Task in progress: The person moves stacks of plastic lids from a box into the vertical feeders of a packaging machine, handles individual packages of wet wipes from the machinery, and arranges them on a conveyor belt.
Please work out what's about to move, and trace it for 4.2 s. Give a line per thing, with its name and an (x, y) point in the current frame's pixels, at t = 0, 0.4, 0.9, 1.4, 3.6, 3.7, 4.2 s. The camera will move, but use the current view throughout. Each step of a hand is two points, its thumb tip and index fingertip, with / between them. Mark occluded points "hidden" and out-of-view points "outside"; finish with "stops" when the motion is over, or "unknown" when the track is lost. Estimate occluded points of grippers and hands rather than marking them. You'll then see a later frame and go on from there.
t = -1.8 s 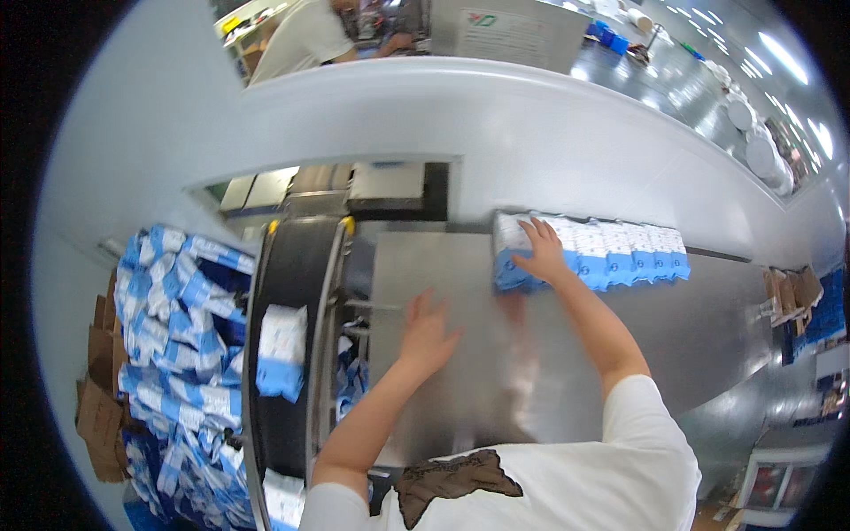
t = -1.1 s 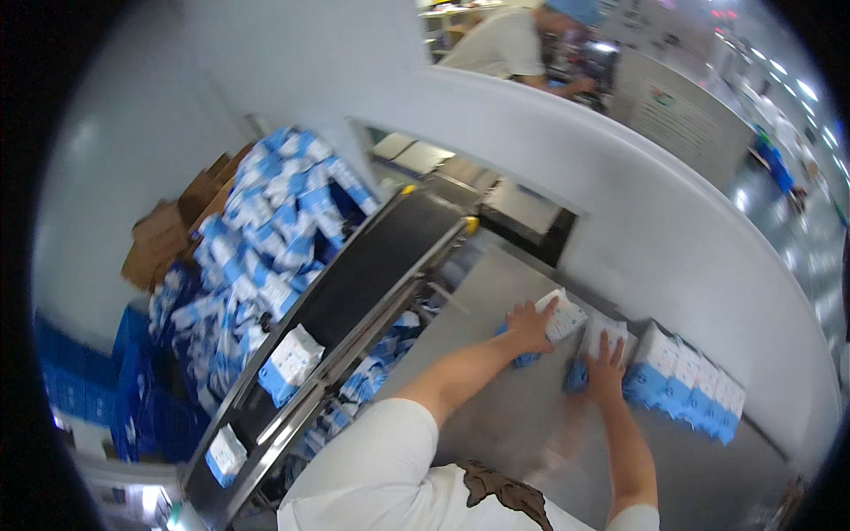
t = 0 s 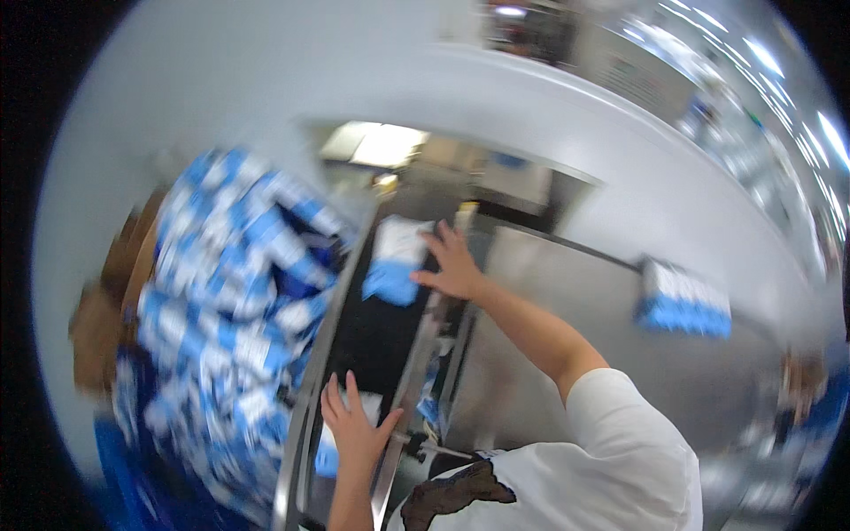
row of wet wipes packs: (685, 300) (651, 343) (642, 347) (652, 356) (632, 372) (639, 357) hidden
left hand: (398, 412)/(351, 375) (516, 369)/(512, 332) (627, 338)/(613, 294) (614, 377)/(611, 336) (654, 385)/(647, 354) (655, 378)/(652, 344) (551, 347)/(527, 298)
right hand: (416, 279)/(427, 232) (672, 349)/(691, 349) (694, 344)/(709, 345) (692, 349)/(709, 335) (632, 402)/(636, 362) (639, 389)/(648, 350) (593, 341)/(593, 311)

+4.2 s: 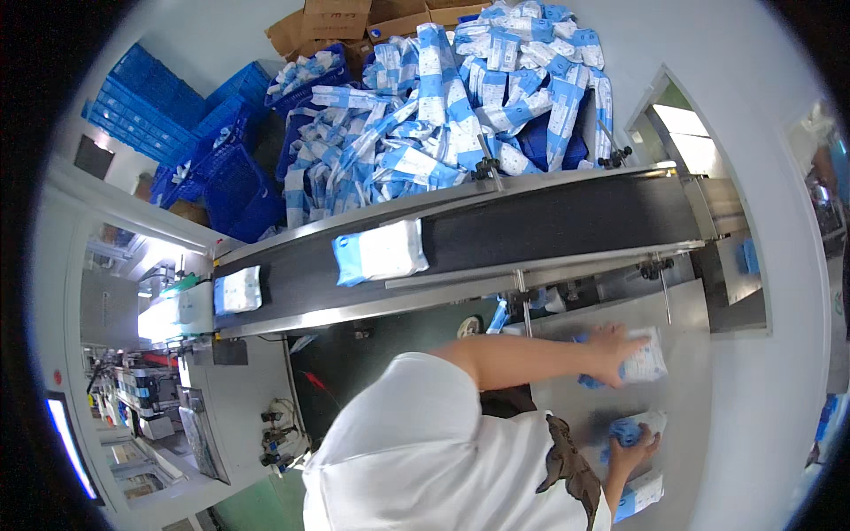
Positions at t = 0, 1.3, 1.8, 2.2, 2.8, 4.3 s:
blue and white wet wipes pack: (640, 495) (640, 495) (639, 470) (624, 356) (589, 191) hidden
left hand: (610, 386)/(648, 339) (573, 368)/(598, 332) (628, 478)/(649, 443) (589, 371)/(616, 328) (594, 237)/(602, 199) (547, 305)/(559, 299)
right hand: (615, 439)/(645, 425) (676, 434)/(696, 434) (624, 468)/(632, 462) (618, 406)/(637, 392) (630, 354)/(650, 344) (741, 246)/(740, 249)

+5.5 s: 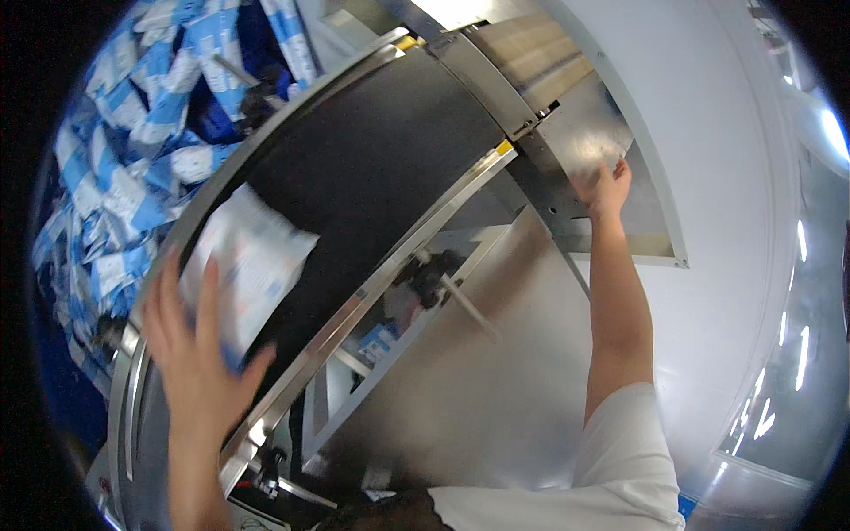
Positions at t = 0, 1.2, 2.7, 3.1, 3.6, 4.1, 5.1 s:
blue and white wet wipes pack: hidden (597, 105) (209, 353) (168, 430) (147, 506) (141, 517) hidden
left hand: (255, 353)/(225, 262) (325, 465)/(304, 435) (203, 522)/(187, 514) outside/(192, 526) outside outside outside
right hand: (603, 161)/(616, 159) (598, 122)/(596, 125) (205, 339)/(230, 264) (159, 394)/(133, 354) (166, 500)/(125, 477) (165, 521)/(132, 515) unknown

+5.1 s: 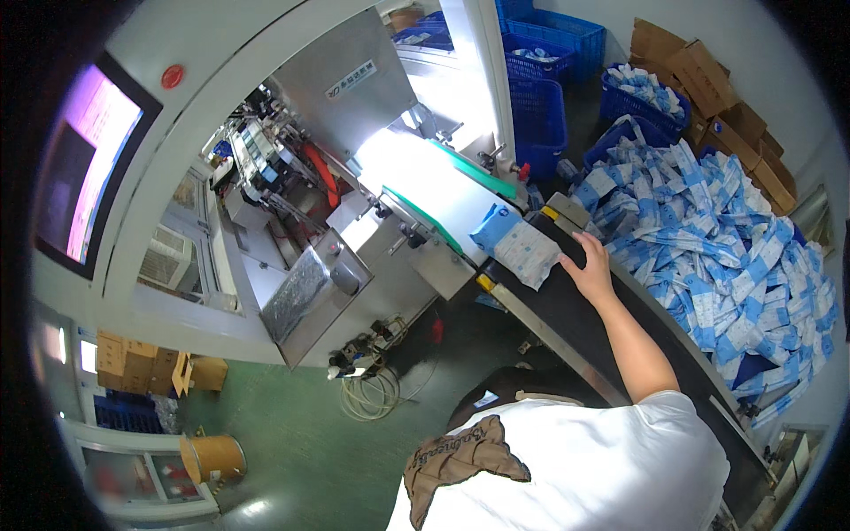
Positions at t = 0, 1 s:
left hand: (435, 457)/(429, 458) (439, 477)/(433, 476)
right hand: (561, 258)/(575, 233) (460, 302)/(453, 282)

